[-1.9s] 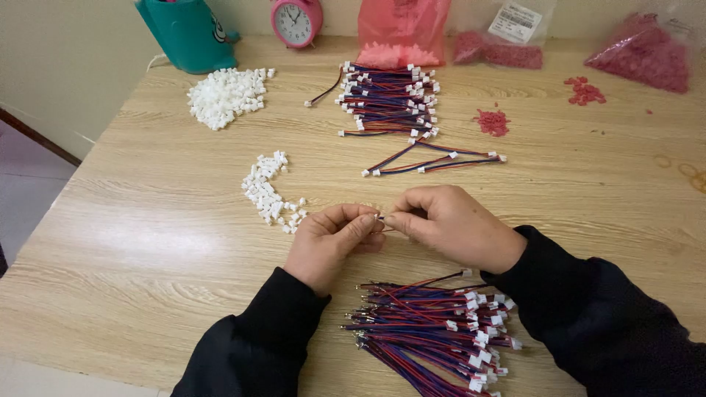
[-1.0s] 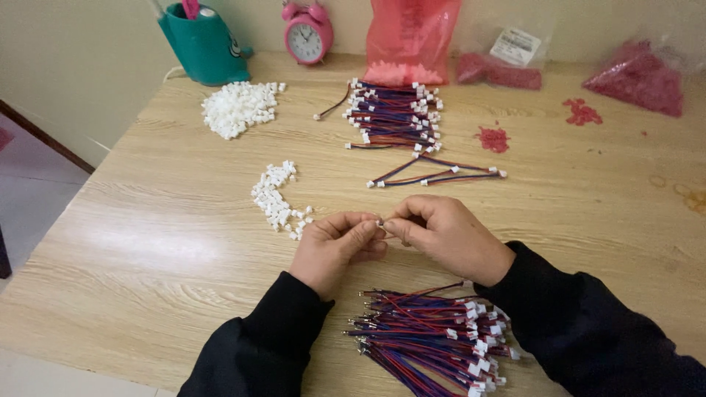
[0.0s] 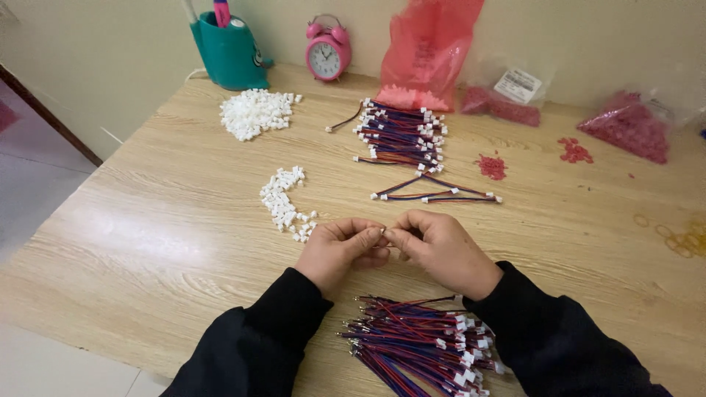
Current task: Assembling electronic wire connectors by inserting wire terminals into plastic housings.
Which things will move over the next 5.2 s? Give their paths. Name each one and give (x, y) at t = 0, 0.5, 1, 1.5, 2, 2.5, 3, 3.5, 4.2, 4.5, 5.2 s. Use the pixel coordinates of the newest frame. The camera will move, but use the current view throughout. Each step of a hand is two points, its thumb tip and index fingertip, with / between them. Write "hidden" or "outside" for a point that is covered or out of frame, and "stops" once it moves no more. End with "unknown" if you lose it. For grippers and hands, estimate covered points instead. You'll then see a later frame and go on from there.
red and blue wire cable: (389, 237) (391, 237) (388, 228) (387, 226) (389, 229) (390, 228) (386, 231) (426, 204) stops
white connector housing: (382, 230) (382, 230) (381, 224) (374, 223) (376, 228) (379, 228) (379, 229) (402, 204) stops
red and blue wire cable: (426, 300) (426, 300) (426, 300) (426, 300) (426, 300) (426, 300) (426, 300) (426, 300) (421, 245) (424, 243) (415, 235)
left hand: (380, 232)/(383, 231) (378, 230)/(383, 228) (377, 224)/(381, 223) (370, 221)/(373, 221) (372, 226)/(373, 215) (372, 227)/(373, 216) (376, 228)/(376, 218) (399, 258)/(402, 238) (403, 238)/(401, 211) (426, 249)/(429, 250) (380, 237)/(382, 246)
right hand: (392, 235)/(388, 241) (393, 233)/(392, 235) (391, 229)/(386, 225) (382, 237)/(381, 235) (396, 230)/(395, 234) (396, 230)/(396, 232) (389, 233)/(392, 233) (438, 215)/(432, 208) (451, 246)/(449, 236) (433, 254)/(433, 228) (418, 250)/(422, 216)

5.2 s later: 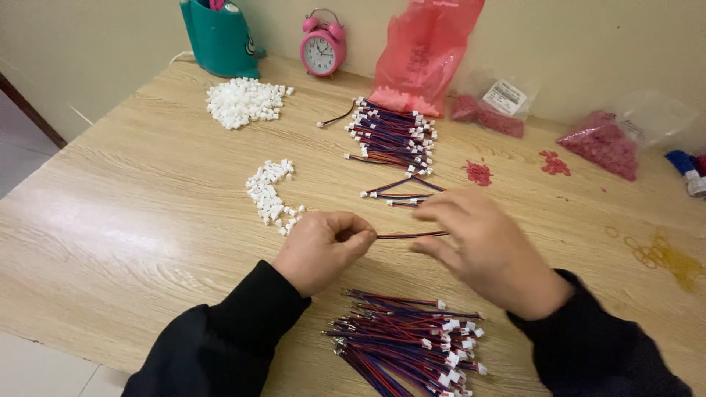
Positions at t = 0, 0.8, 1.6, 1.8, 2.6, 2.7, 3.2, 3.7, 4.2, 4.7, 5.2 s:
red and blue wire cable: (406, 235) (380, 225) (381, 222) (379, 226) (381, 220) (381, 222) (373, 229) (379, 226) (376, 231) (386, 227) (384, 229)
left hand: (370, 235)/(372, 245) (369, 228)/(370, 224) (370, 226)/(372, 227) (370, 227)/(371, 226) (363, 221)/(365, 222) (367, 224)/(368, 222) (368, 227)/(371, 232) (300, 204)/(292, 198) (305, 203)/(300, 205) (363, 212)/(372, 206) (364, 222)/(373, 216)
right hand: (410, 249)/(415, 216) (390, 224)/(392, 235) (389, 219)/(389, 232) (385, 225)/(388, 237) (389, 212)/(384, 223) (389, 221)/(384, 217) (380, 230)/(386, 247) (385, 227)/(385, 239) (382, 234)/(382, 244) (393, 231)/(393, 238) (393, 232)/(394, 239)

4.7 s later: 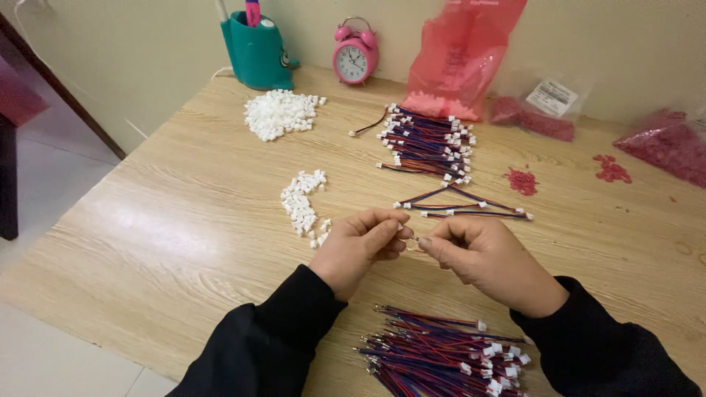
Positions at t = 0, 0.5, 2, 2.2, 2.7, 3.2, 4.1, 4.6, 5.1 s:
white connector housing: (400, 227) (404, 234) (411, 240) (413, 242) (414, 243) (413, 240) stops
left hand: (396, 224)/(406, 218) (398, 234)/(407, 228) (403, 237)/(411, 232) (406, 240)/(413, 232) (407, 240)/(413, 234) (406, 237)/(412, 230) (411, 240)/(416, 232) (406, 236)/(411, 230) (407, 235)/(413, 230)

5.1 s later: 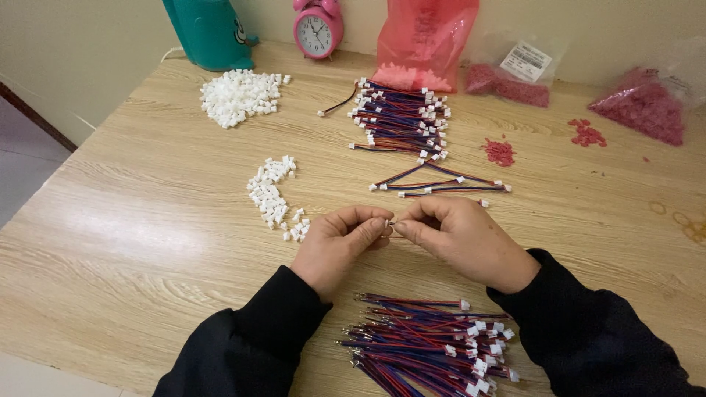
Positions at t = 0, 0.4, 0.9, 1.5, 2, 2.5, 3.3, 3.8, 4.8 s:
red and blue wire cable: (396, 226) (396, 227) (388, 217) (391, 215) (392, 217) (391, 217) (425, 192) (418, 191) (418, 191)
white connector housing: (388, 223) (390, 225) (377, 214) (378, 214) (379, 217) (379, 216) (388, 190) (378, 190) (378, 190)
red and blue wire cable: (415, 301) (415, 301) (415, 301) (415, 301) (415, 301) (415, 301) (415, 301) (414, 295) (426, 241)
left hand: (384, 221)/(390, 214) (388, 223)/(391, 218) (370, 212)/(375, 204) (373, 214)/(375, 201) (374, 216)/(377, 202) (374, 215)/(376, 202) (389, 196)/(391, 187) (395, 243)/(409, 221) (385, 241)/(388, 245)
right hand: (403, 226)/(400, 229) (399, 226)/(396, 229) (388, 235)/(386, 232) (399, 222)/(401, 226) (399, 223)/(399, 227) (395, 221)/(398, 228) (465, 267)/(463, 257) (452, 297)/(462, 293) (463, 245)/(468, 231)

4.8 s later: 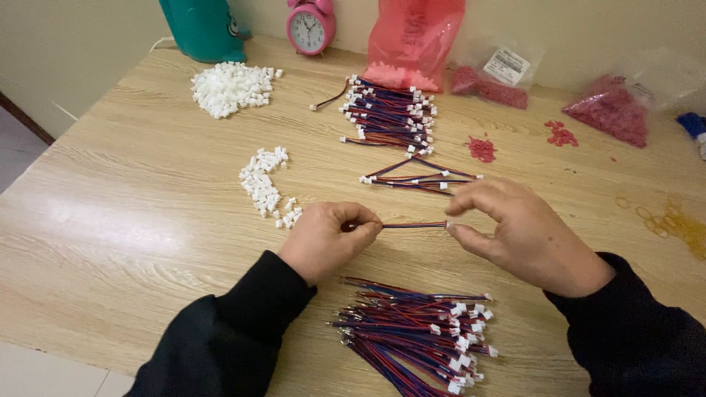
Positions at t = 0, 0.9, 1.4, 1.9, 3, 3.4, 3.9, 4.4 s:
red and blue wire cable: (414, 225) (385, 208) (380, 206) (381, 208) (384, 204) (379, 210) (375, 196) (358, 198)
left hand: (375, 226)/(377, 231) (370, 213)/(368, 209) (371, 205)/(371, 211) (375, 210)/(376, 214) (366, 197)/(368, 197) (373, 206)/(372, 212) (357, 185)/(357, 198) (364, 194)/(367, 203)
right hand: (448, 228)/(452, 216) (401, 205)/(400, 214) (392, 209)/(390, 215) (392, 208)/(388, 218) (401, 221)/(398, 221) (393, 227)/(389, 223) (410, 200)/(401, 207) (405, 201)/(389, 203)

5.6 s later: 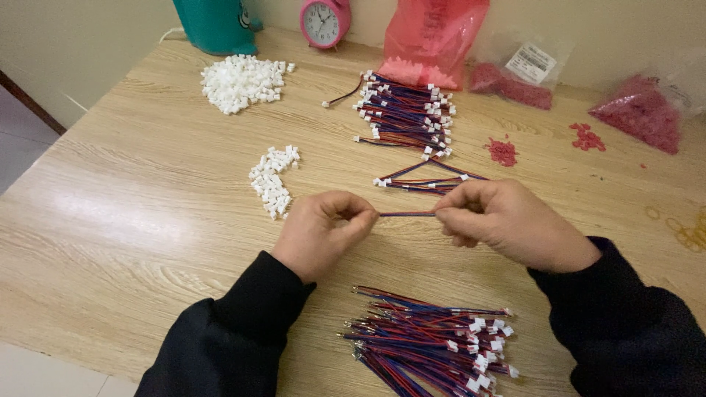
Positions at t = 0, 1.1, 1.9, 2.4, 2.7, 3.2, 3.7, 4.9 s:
red and blue wire cable: (403, 214) (398, 218) (398, 218) (396, 213) (396, 211) (399, 208) (395, 213) (397, 239)
left hand: (369, 216)/(374, 213) (388, 223)/(389, 211) (398, 218)/(393, 211) (393, 217)/(392, 213) (390, 207)/(394, 209) (384, 211)/(385, 207) (384, 213)/(385, 211) (288, 193)/(288, 183)
right hand: (442, 221)/(435, 216) (415, 223)/(409, 230) (407, 222)/(401, 227) (406, 220)/(402, 225) (408, 215)/(406, 225) (407, 212)/(401, 202) (408, 209)/(397, 211) (396, 234)/(396, 238)

